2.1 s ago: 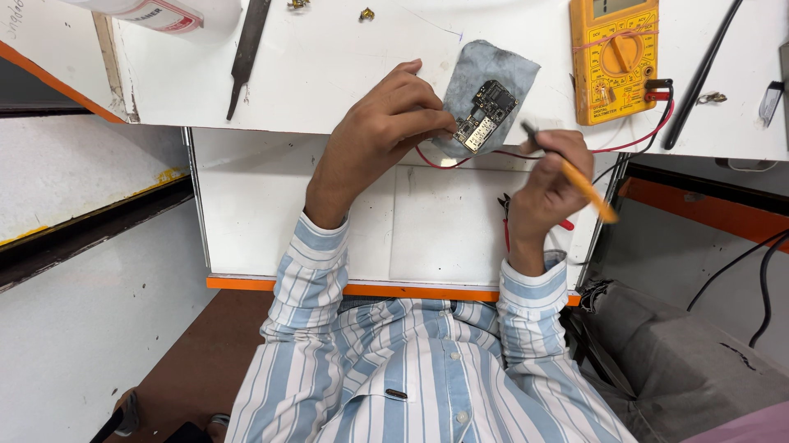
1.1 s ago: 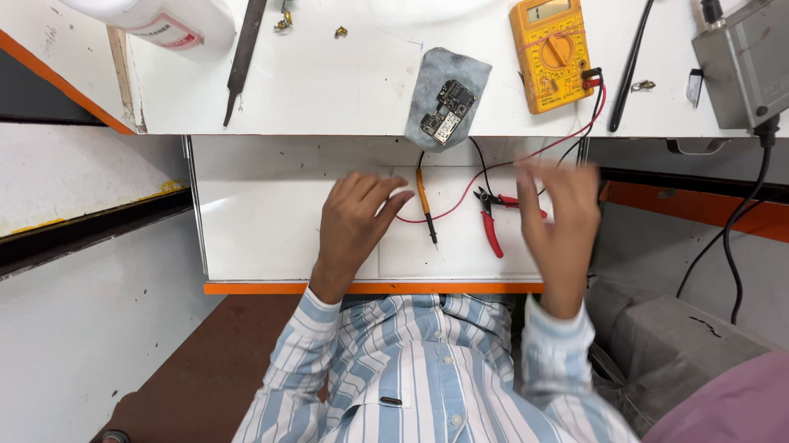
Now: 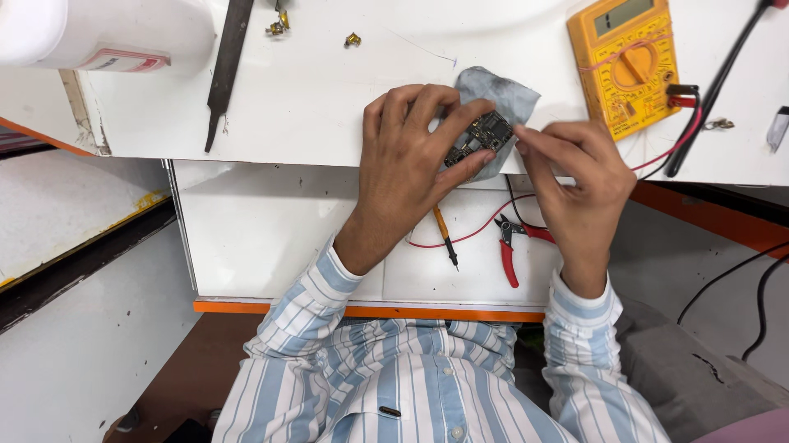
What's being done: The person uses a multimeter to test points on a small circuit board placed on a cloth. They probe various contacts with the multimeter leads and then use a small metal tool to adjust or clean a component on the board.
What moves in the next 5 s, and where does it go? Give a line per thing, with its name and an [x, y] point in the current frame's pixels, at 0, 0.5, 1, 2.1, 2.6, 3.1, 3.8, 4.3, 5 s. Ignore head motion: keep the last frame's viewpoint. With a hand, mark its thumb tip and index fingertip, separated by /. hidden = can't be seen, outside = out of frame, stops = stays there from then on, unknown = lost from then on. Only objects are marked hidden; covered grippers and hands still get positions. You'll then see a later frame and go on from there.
small circuit board: [480, 138] [492, 140] [497, 133] [489, 135] stops
grey-blue cloth: [496, 111] [508, 109] [515, 107] stops
left hand: [491, 161]/[483, 107] [498, 163]/[505, 114] [502, 162]/[501, 102] [497, 170]/[507, 120] stops

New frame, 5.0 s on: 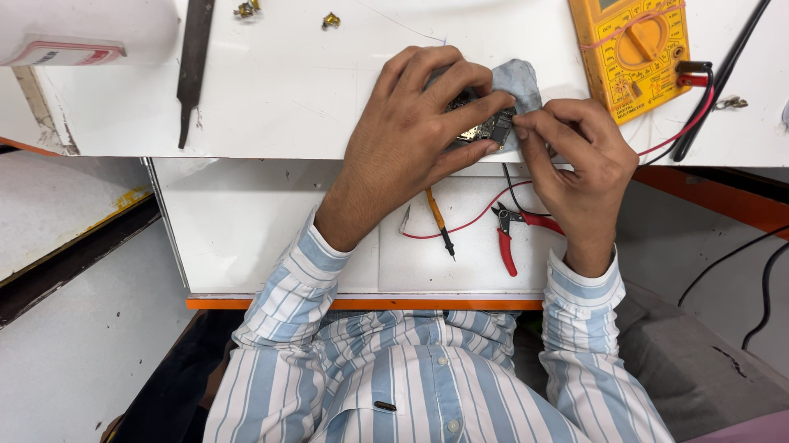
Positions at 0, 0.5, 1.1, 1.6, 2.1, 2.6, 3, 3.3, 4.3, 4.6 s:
small circuit board: [486, 124] [484, 123] [484, 123] [484, 125] [487, 112] [475, 88] [477, 92] [475, 83] stops
grey-blue cloth: [510, 94] [510, 94] [510, 94] [509, 94] [507, 100] [489, 77] [489, 79] [488, 72] stops
small metal blade: [513, 124] [510, 122] [513, 125] [512, 126] [529, 126] [488, 116] [495, 119] [491, 108] stops
left hand: [492, 155]/[502, 104] [492, 155]/[502, 105] [492, 156]/[502, 106] [492, 156]/[501, 106] [469, 143]/[501, 110] [476, 136]/[480, 76] [467, 132]/[475, 86] [467, 121]/[476, 77] stops
right hand: [523, 127]/[524, 118] [523, 126]/[525, 116] [525, 130]/[525, 120] [524, 132]/[524, 120] [525, 134]/[532, 116] [507, 121]/[506, 107] [511, 121]/[505, 112] [508, 115]/[501, 103] [504, 107]/[499, 99] [502, 111]/[497, 98]

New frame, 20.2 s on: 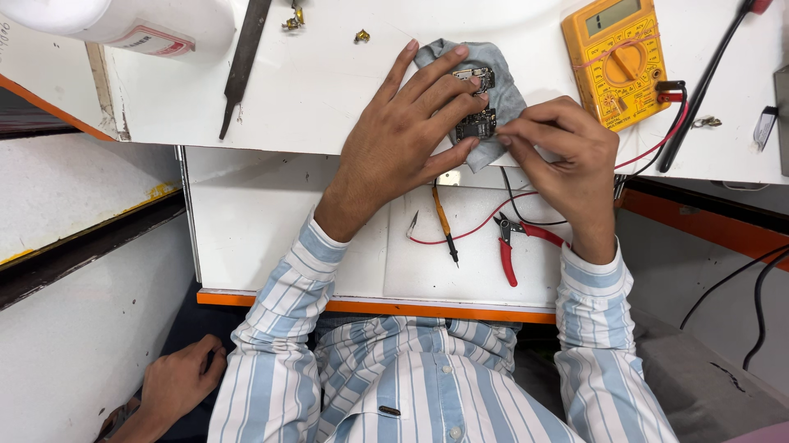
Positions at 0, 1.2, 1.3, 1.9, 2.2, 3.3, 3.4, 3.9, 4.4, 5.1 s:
right hand: [505, 135]/[505, 121] [511, 146]/[515, 132] [510, 147]/[514, 134] [506, 150]/[510, 136] [507, 148]/[510, 134] [511, 147]/[514, 133] stops

